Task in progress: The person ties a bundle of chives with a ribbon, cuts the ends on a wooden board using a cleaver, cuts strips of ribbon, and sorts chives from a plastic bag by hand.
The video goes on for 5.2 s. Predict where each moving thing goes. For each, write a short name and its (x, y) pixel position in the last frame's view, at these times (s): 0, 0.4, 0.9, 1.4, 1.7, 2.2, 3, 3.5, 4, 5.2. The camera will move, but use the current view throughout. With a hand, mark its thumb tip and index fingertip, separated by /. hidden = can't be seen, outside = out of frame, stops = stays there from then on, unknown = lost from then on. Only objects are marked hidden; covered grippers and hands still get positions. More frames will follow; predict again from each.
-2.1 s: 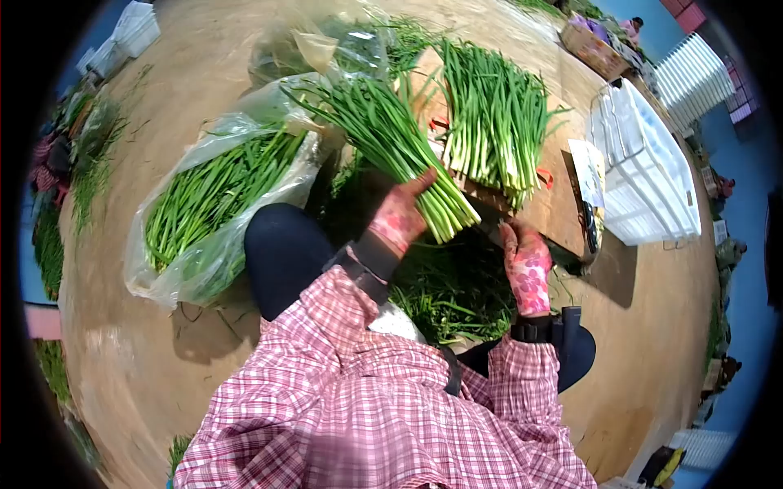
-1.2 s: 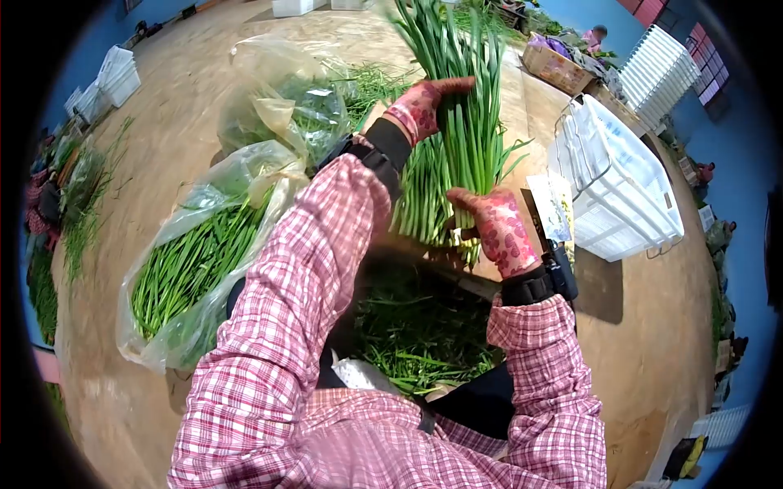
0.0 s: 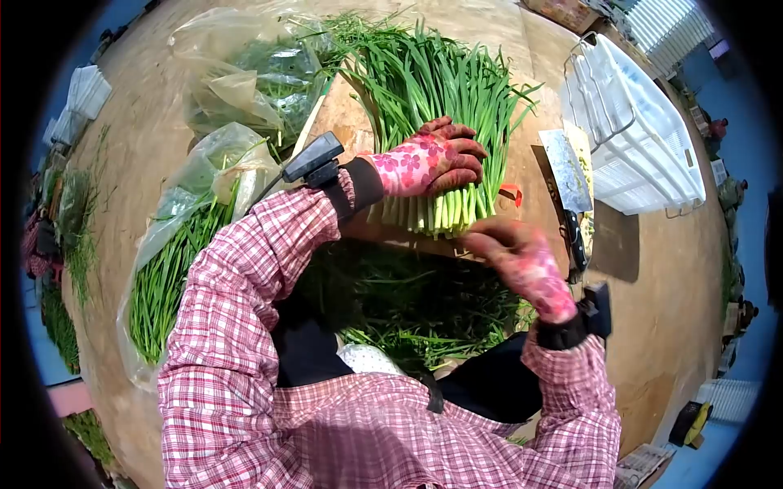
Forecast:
bunch of green chives: (443, 128) (451, 124) (432, 133) (432, 133) (432, 133) (432, 133) (432, 133) (432, 133) (416, 107) (331, 126)
red ribbon strip: (510, 192) (510, 192) (510, 192) (511, 178) (511, 173) (508, 160) (515, 181) (508, 168) (475, 114) (455, 145)
left hand: (469, 180)/(471, 177) (474, 170)/(480, 165) (351, 165)/(354, 143) (387, 151)/(389, 143) (392, 151)/(397, 141) (415, 128)/(416, 126) (423, 139)/(439, 137) (415, 139)/(424, 133) (445, 143)/(451, 139) (443, 141)/(447, 139)
right hand: (474, 235)/(468, 232) (424, 264)/(418, 244) (519, 196)/(531, 178) (521, 172)/(517, 169) (523, 171)/(522, 163) (516, 144)/(514, 139) (537, 168)/(550, 178) (516, 155)/(511, 154) (466, 120)/(467, 118) (467, 136)/(464, 132)

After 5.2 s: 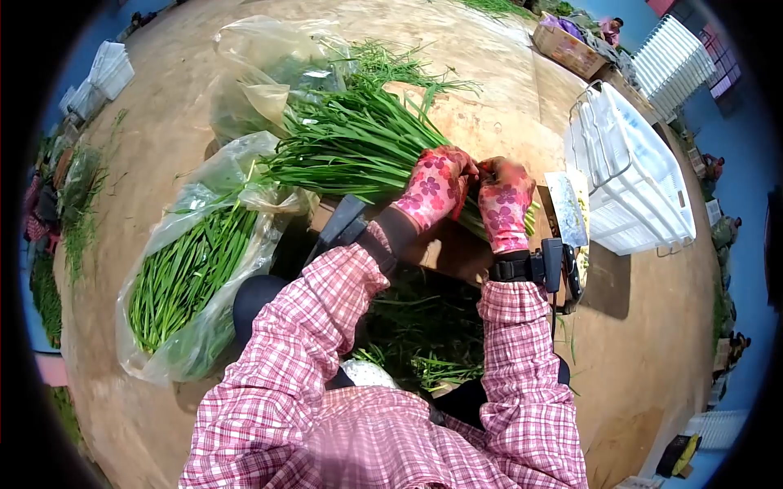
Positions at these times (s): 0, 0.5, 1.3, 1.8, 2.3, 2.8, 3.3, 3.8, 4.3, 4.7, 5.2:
bunch of green chives: (389, 147) (390, 142) (405, 150) (391, 157) (394, 156) (399, 156) (390, 155) (389, 155) (402, 147) stops
red ribbon strip: (472, 180) (472, 181) (473, 186) (474, 189) (475, 190) (472, 193) (473, 187) (471, 185) (471, 192) (465, 173) (470, 195)
left hand: (466, 174)/(469, 173) (465, 175)/(468, 169) (459, 203)/(484, 190) (469, 186)/(469, 179) (474, 190)/(470, 181) (471, 195)/(466, 200) (473, 191)/(469, 195) (467, 192)/(463, 196) (466, 189)/(470, 179) (462, 188)/(471, 167) (459, 171)/(463, 143)
right hand: (486, 172)/(484, 168) (477, 191)/(478, 187) (476, 200)/(475, 190) (477, 194)/(485, 188) (481, 188)/(485, 190) (482, 184)/(485, 184) (478, 180)/(481, 183) (471, 181)/(479, 184) (471, 197)/(475, 197) (470, 180)/(479, 177) (492, 184)/(494, 184)

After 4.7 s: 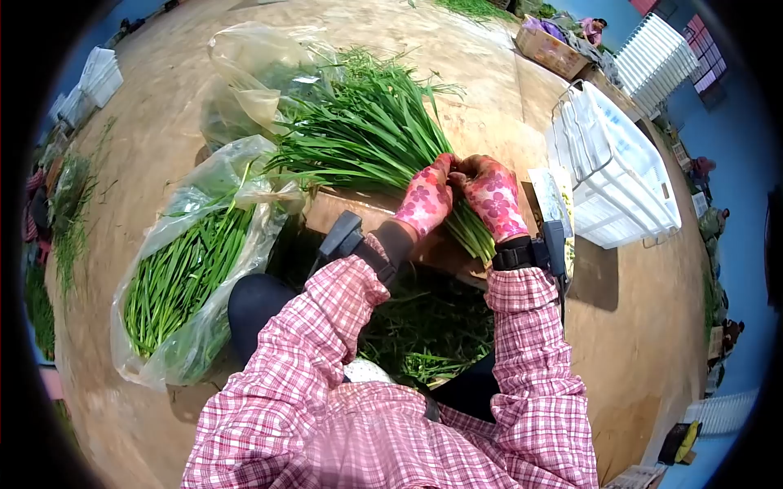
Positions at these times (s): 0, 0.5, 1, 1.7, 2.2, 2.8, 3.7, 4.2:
bunch of green chives: (389, 137) (391, 138) (391, 138) (390, 139) (408, 146) (417, 152) (396, 162) (393, 165)
red ribbon strip: (450, 169) (456, 189) (463, 181) (466, 181) (474, 182) hidden hidden hidden
black-handled cleaver: (548, 203) (548, 203) (548, 203) (548, 203) (556, 210) (556, 205) (522, 202) (519, 201)
left hand: (448, 183)/(456, 163) (445, 166)/(448, 140) (468, 169)/(463, 166) (463, 180)/(473, 162) (453, 211)/(485, 155) (468, 210)/(501, 161) (482, 213)/(485, 182) (485, 187)/(484, 186)
right hand: (456, 174)/(463, 172) (476, 178)/(478, 178) (465, 182)/(464, 176) (471, 189)/(469, 183) (550, 252)/(555, 242) (560, 248)/(577, 223) (516, 238)/(523, 244) (509, 246)/(516, 256)

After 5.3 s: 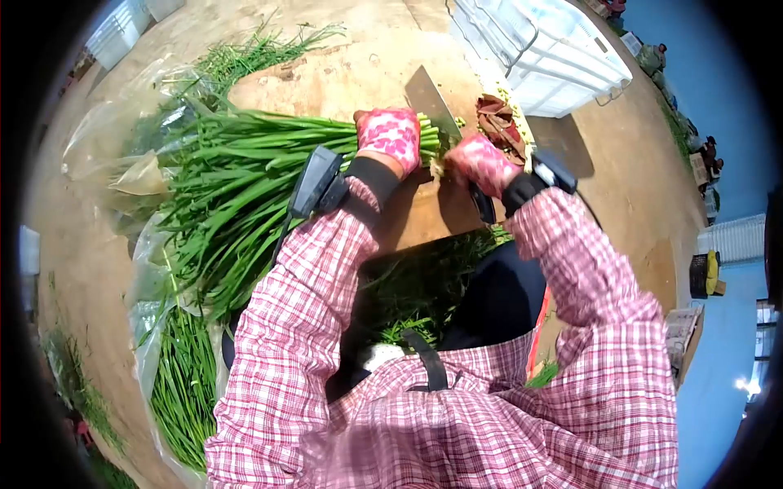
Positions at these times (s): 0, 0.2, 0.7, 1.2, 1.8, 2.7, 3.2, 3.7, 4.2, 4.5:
bunch of green chives: (288, 159) (300, 150) (290, 160) (271, 143) (507, 277) (424, 308) (383, 286) (374, 280) (312, 336) (346, 360)
red ribbon strip: hidden hidden hidden (372, 46) (558, 169) (447, 289) (398, 277) (365, 288) (250, 311) (293, 341)
black-handled cleaver: (436, 116) (494, 122) (467, 127) hidden hidden (518, 281) stops
single chive stalk: hidden hidden hidden hidden hidden (637, 226) (701, 348) hidden hidden hidden
single chive stalk: hidden hidden hidden hidden hidden hidden hidden (620, 182) (469, 354) hidden
left hand: (417, 161)/(403, 126) (432, 173)/(411, 124) (381, 173)/(385, 112) outside (600, 363)/(545, 174) (475, 306)/(413, 257) (423, 286)/(362, 255) (396, 297)/(334, 265) (295, 341)/(231, 288) (331, 388)/(283, 316)
right hand: (450, 168)/(457, 167) (491, 163)/(489, 171) (480, 151)/(492, 126) (445, 144)/(423, 45) (526, 240)/(505, 160) unknown

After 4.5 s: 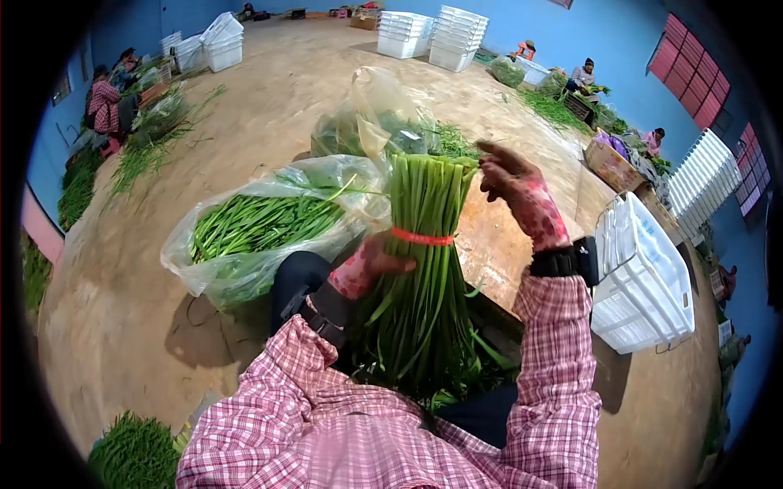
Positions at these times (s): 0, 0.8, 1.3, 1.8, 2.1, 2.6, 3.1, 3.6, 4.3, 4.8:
bunch of green chives: (425, 275) (413, 269) (339, 256) (107, 388) (206, 453) (253, 481) (243, 456) (238, 452) (236, 455) (225, 456)
red ribbon strip: (422, 237) (409, 219) (309, 184) (185, 380) (172, 417) (240, 461) (212, 438) (202, 432) stops
left hand: (413, 266)/(422, 233) (406, 245)/(417, 225) (349, 237)/(335, 183) (57, 342)/(53, 321) (188, 440)/(189, 440) (247, 487)/(253, 481) (228, 449)/(220, 457) (220, 443)/(206, 454) (230, 446)/(205, 440) (254, 443)/(237, 432)
right hand: (487, 163)/(479, 151) (447, 239)/(431, 216) (395, 186)/(397, 157) (327, 179)/(322, 167) (350, 196)/(349, 195) (373, 166)/(372, 165) (391, 190)/(396, 189) (372, 200)/(377, 197) (400, 231)/(400, 230) (436, 236)/(440, 236)

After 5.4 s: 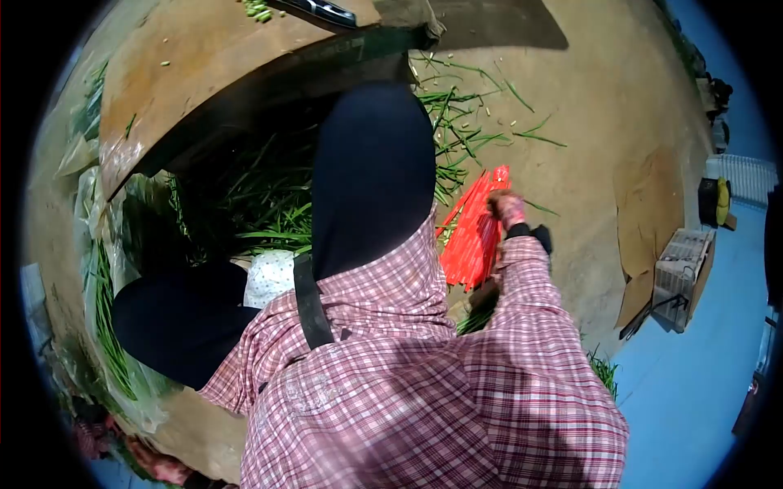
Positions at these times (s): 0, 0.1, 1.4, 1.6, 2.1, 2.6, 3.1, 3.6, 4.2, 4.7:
black-handled cleaver: (321, 9) (321, 9) (321, 9) (321, 9) outside (227, 62) (155, 173) outside outside hidden
red ribbon strip: hidden hidden (514, 127) (202, 124) (59, 272) (57, 319) (66, 346) hidden (64, 117) (143, 58)
left hand: (149, 444)/(133, 435) (117, 448)/(103, 435) (214, 182)/(248, 117) (200, 171)/(265, 107) unknown
right hand: (492, 190)/(495, 191) (481, 192)/(484, 189) (522, 168)/(515, 178) (333, 178)/(340, 212) outside (252, 43)/(243, 28) (168, 135)/(150, 127) (139, 25)/outside unknown

